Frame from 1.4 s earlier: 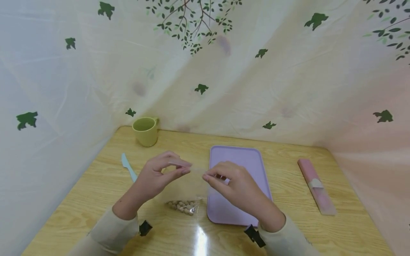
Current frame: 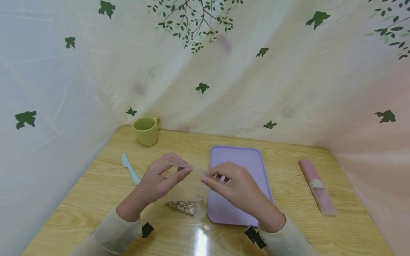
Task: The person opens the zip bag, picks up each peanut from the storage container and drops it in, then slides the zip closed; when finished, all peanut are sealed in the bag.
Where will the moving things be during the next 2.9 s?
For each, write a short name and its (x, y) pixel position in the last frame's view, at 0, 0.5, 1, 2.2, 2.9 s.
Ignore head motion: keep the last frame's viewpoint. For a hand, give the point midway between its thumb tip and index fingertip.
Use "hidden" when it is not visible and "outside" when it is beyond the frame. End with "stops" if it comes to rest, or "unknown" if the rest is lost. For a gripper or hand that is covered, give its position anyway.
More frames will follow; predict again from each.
left hand: (190, 171) (196, 176) (196, 176) (192, 173) (180, 155)
right hand: (203, 180) (201, 181) (201, 179) (208, 181) (214, 169)

